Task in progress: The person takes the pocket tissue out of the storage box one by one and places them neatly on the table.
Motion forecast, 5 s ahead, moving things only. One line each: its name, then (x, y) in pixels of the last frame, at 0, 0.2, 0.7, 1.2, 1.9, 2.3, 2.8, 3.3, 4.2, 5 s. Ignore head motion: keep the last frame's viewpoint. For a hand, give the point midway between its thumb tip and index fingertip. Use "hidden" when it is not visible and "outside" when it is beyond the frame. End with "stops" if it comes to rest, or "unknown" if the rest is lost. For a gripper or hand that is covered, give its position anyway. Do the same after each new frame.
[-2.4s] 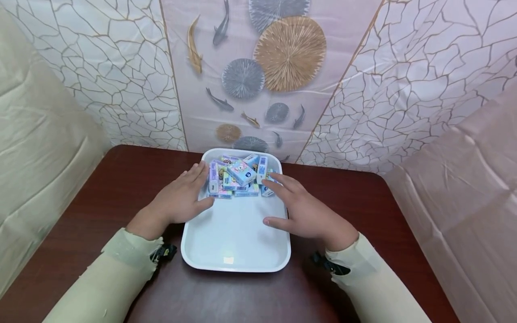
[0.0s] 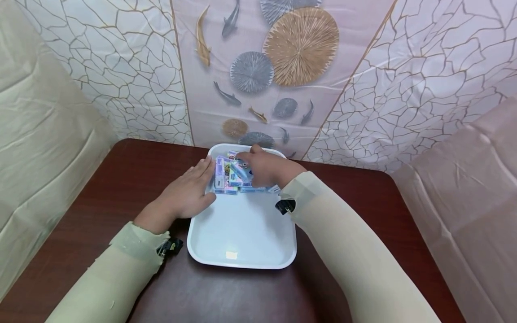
blue pocket tissue pack with pink cartoon: (243, 170) (241, 170) (242, 174) (250, 175) (265, 185) (272, 194) (288, 198) (299, 198) (310, 194) (307, 197)
right hand: (249, 170) (248, 170) (248, 173) (256, 174) (270, 184) (278, 192) (294, 195) (304, 196) (316, 192) (313, 196)

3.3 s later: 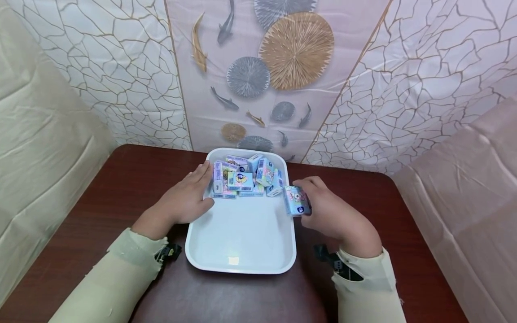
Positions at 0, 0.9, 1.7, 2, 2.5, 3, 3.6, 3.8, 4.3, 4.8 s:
blue pocket tissue pack with pink cartoon: (297, 201) (308, 197) (305, 200) (303, 201) (301, 203) stops
right hand: (302, 199) (315, 195) (311, 198) (310, 200) (307, 202) (306, 203) (307, 198) (309, 195) (306, 182) (298, 178)

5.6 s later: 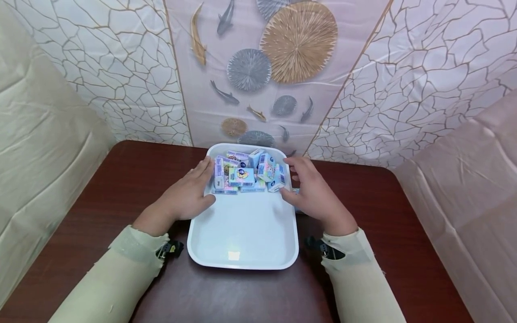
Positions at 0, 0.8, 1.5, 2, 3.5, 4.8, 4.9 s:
blue pocket tissue pack with pink cartoon: (267, 167) (267, 167) (267, 167) (267, 166) (267, 166) (283, 168) (287, 169)
right hand: (287, 175) (280, 169) (277, 166) (274, 167) (273, 166) (288, 168) (291, 169)

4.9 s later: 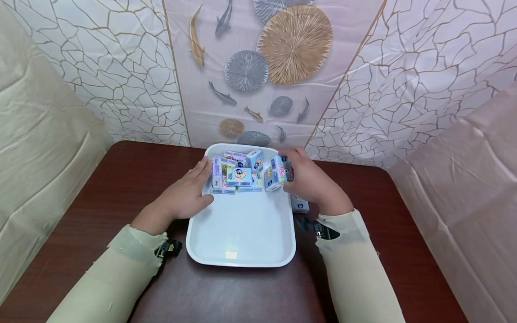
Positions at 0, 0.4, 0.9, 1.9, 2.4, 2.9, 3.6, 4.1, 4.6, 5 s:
blue pocket tissue pack with pink cartoon: (284, 169) (294, 174) (303, 181) (317, 192) (320, 196) (319, 197) (317, 198) stops
right hand: (287, 168) (296, 173) (307, 180) (322, 190) (324, 194) (324, 195) (321, 196) stops

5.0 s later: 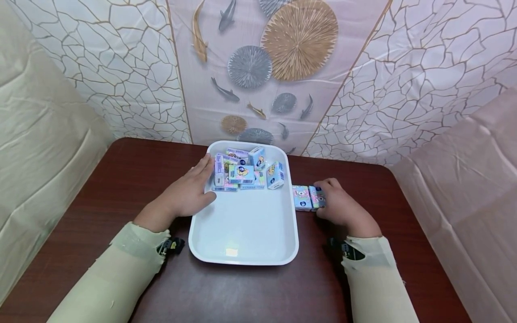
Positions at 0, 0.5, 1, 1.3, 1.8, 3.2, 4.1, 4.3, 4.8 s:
right hand: (320, 195) (318, 195) (320, 193) (322, 191) (319, 186) (280, 195) (254, 191) (254, 184) (251, 174)

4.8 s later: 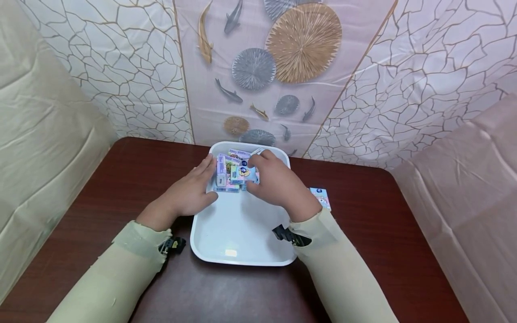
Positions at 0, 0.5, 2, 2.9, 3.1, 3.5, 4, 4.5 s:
blue pocket tissue pack with penguin cartoon: (244, 174) (243, 173) (241, 175) (247, 180) (253, 180) (260, 176) (276, 172) (296, 170)
right hand: (253, 175) (248, 172) (246, 172) (256, 180) (259, 181) (266, 172) (285, 168) (299, 168)

